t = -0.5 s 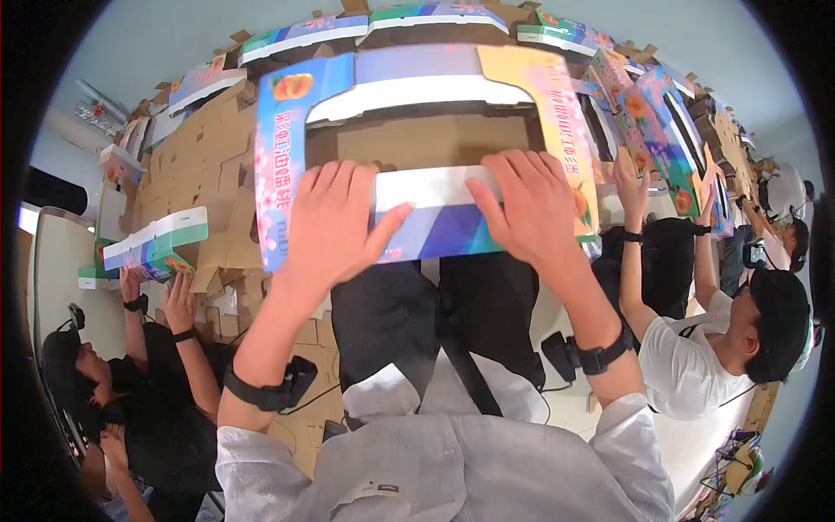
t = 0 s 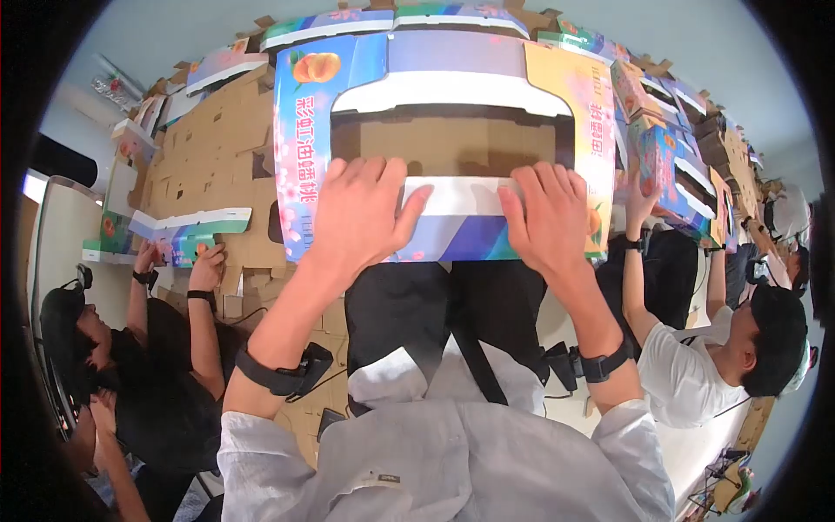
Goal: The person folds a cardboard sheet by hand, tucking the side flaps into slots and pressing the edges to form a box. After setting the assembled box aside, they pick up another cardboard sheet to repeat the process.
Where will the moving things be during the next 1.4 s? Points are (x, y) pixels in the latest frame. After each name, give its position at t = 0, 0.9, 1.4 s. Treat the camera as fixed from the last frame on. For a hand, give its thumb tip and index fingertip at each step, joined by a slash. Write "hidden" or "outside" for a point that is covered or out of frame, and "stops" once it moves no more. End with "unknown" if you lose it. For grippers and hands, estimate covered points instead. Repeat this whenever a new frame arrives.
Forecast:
colorful cardboard peach box: (446, 146) (455, 302) (445, 316)
left hand: (420, 189)/(390, 186) (372, 300)/(360, 198) (364, 307)/(373, 221)
right hand: (502, 191)/(518, 182) (520, 268)/(507, 163) (524, 280)/(514, 204)

